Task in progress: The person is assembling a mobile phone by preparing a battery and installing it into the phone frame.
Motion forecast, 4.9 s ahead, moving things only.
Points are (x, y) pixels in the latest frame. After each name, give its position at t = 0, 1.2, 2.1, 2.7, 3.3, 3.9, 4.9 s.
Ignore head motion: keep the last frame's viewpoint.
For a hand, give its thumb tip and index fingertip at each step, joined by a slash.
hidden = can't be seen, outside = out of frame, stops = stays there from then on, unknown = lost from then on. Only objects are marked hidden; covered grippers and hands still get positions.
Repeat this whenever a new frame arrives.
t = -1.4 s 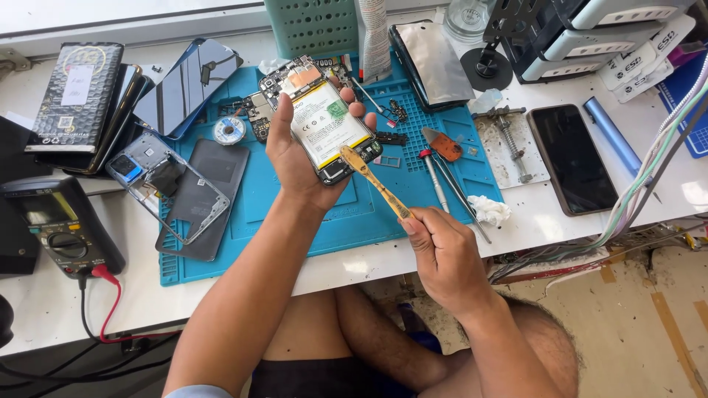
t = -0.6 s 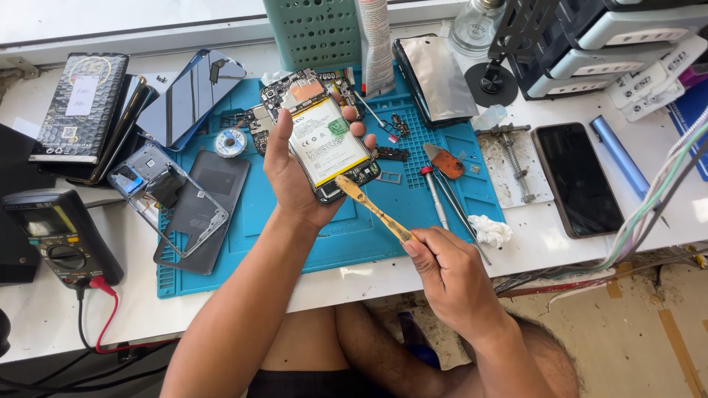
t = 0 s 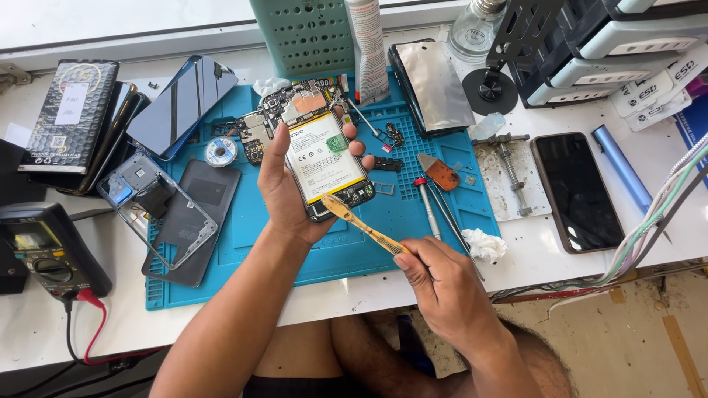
opened Oppo phone with exposed battery: (321, 151) (317, 158) (350, 166) (403, 213) (415, 222) (419, 226) (425, 235)
yellow toothbrush: (379, 238) (388, 237) (494, 209) (463, 166) stops
left hand: (284, 127)/(336, 112) (279, 129)/(331, 120) (341, 157)/(382, 134) (409, 225)/(440, 214) (426, 237)/(429, 228) (426, 237)/(436, 248) (428, 245)/(442, 253)
right hand: (400, 259)/(395, 250) (407, 264)/(404, 258) (508, 225)/(514, 222) (477, 234)/(472, 209) (454, 221)/(462, 209) (451, 220)/(469, 215) (446, 224)/(463, 207)

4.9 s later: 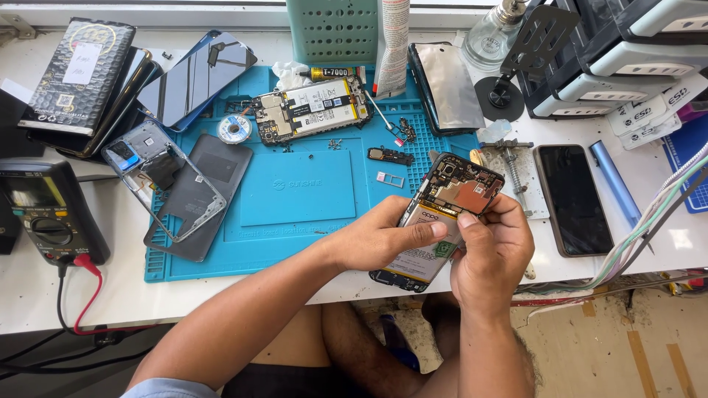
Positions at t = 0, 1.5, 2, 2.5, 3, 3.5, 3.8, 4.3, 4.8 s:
left hand: (443, 231)/(453, 241) (437, 224)/(447, 233) (445, 214)/(445, 227) (450, 216)/(448, 227) (446, 220)/(448, 233) (446, 220)/(449, 232) (446, 219)/(449, 231) (443, 217)/(449, 232) (441, 214)/(444, 223)

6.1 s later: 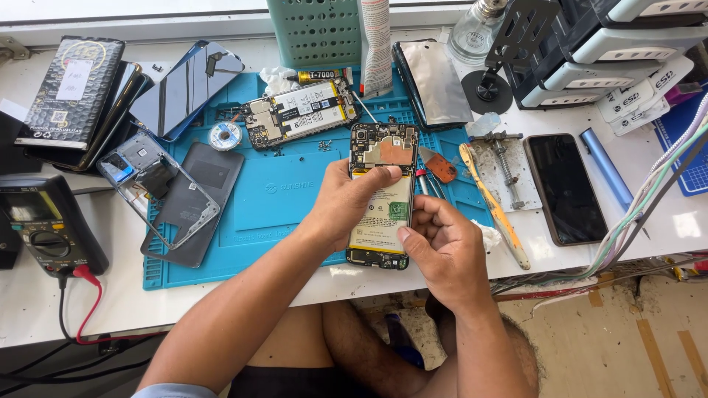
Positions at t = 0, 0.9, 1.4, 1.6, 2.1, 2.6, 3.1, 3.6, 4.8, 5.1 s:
opened Oppo phone with exposed battery: (382, 196) (349, 229) (361, 266) (363, 267) stops
left hand: (404, 167)/(392, 172) (253, 146)/(333, 139) (357, 169)/(378, 193) (363, 169)/(380, 195) (372, 175)/(382, 199) (370, 174)/(379, 201) (365, 179)/(378, 204) (366, 179)/(379, 204) (369, 174)/(379, 203) (369, 173)/(379, 203)
right hand: (402, 228)/(406, 202) (384, 253)/(366, 243) (369, 247)/(353, 201) (370, 249)/(350, 203) (375, 252)/(350, 215) (378, 252)/(352, 220) (374, 251)/(349, 230) (375, 252)/(349, 224) (377, 252)/(353, 218) (373, 250)/(350, 213)

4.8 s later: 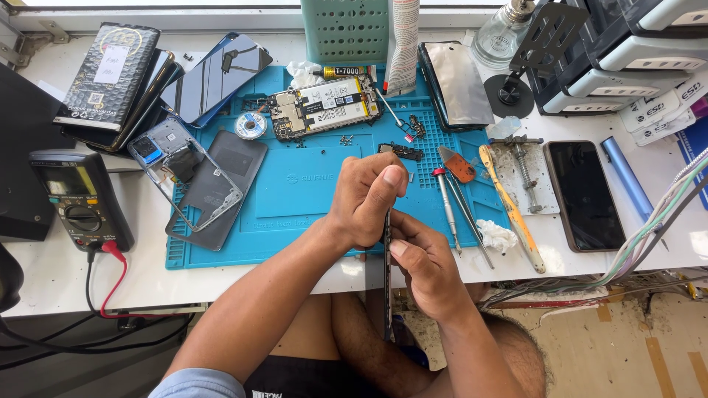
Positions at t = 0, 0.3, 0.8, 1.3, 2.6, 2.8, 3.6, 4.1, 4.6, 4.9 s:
opened Oppo phone with exposed battery: (387, 260) (387, 260) (388, 260) (388, 246) (441, 200) (422, 199) (393, 173) (391, 169) (389, 164) (393, 171)
blue-edged phone frame: (186, 172) (186, 172) (186, 172) (186, 172) (186, 172) (186, 172) (186, 172) (167, 160) (176, 166) (161, 180)
left hand: (397, 164)/(402, 195) (397, 164)/(403, 194) (397, 163)/(402, 195) (380, 147)/(397, 183) (446, 207)/(467, 174) (429, 209)/(453, 180) (392, 160)/(415, 134) (387, 151)/(411, 130) (380, 145)/(410, 120) (387, 153)/(417, 126)
right hand: (396, 244)/(373, 210) (393, 241)/(371, 205) (394, 240)/(369, 203) (382, 261)/(361, 212) (406, 225)/(481, 176) (402, 227)/(471, 175) (272, 289)/(278, 254) (145, 220)/(170, 176) (163, 204)/(179, 160) (159, 226)/(163, 164)

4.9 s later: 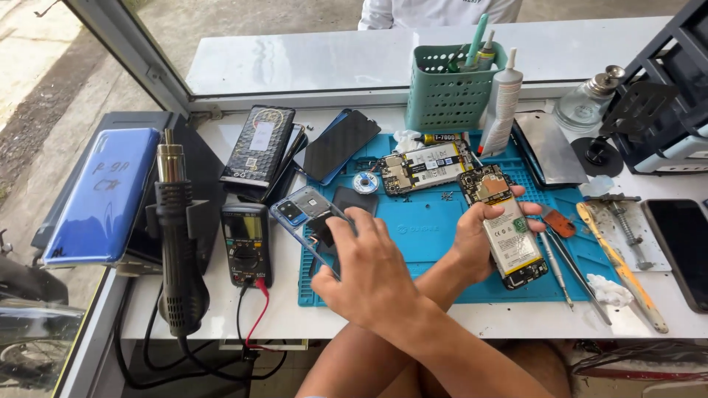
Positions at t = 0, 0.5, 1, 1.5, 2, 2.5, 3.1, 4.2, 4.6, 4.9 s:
opened Oppo phone with exposed battery: (503, 227) (502, 214) (494, 213) (509, 226) (523, 236) (518, 249) stops
blue-edged phone frame: (322, 232) (496, 206) (586, 220) (593, 231) (585, 226) (548, 222) (549, 221) (538, 227) stops
left hand: (499, 211)/(525, 187) (503, 223)/(498, 178) (496, 206)/(529, 206) (502, 198)/(536, 195) (502, 196)/(550, 210) (504, 202)/(552, 215) (502, 201)/(551, 222) (508, 200)/(554, 209) (505, 198)/(561, 211) (506, 198)/(564, 211)
right hand: (329, 270)/(330, 220) (563, 259)/(510, 184) (647, 264)/(606, 199) (626, 254)/(614, 218) (587, 254)/(591, 219) (541, 247)/(542, 217) (539, 247)/(541, 215) (536, 255)/(533, 223) stops

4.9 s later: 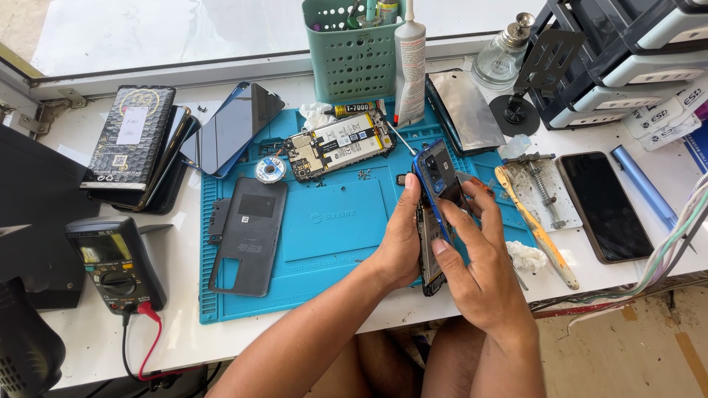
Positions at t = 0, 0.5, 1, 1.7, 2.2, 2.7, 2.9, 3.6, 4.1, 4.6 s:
opened Oppo phone with exposed battery: (428, 230) (429, 231) (432, 230) (423, 221) (426, 221) (431, 215) (411, 202) (393, 181) (396, 186) (404, 192)
blue-edged phone frame: (446, 206) (447, 206) (450, 205) (443, 204) (434, 209) (435, 210) (411, 198) (393, 179) (397, 183) (404, 190)
left hand: (409, 176)/(472, 183) (413, 180)/(469, 182) (413, 185)/(477, 184) (389, 177)/(461, 175) (406, 176)/(459, 193) (422, 187)/(448, 201) (390, 171)/(429, 176) (358, 155)/(405, 129) (357, 153)/(414, 133) (366, 154)/(430, 144)
right hand: (440, 240)/(434, 203) (440, 241)/(436, 203) (442, 240)/(438, 198) (440, 237)/(437, 197) (433, 238)/(433, 199) (428, 239)/(451, 194) (438, 239)/(465, 191) (412, 241)/(407, 240) (405, 253)/(402, 247) (433, 249)/(428, 244)

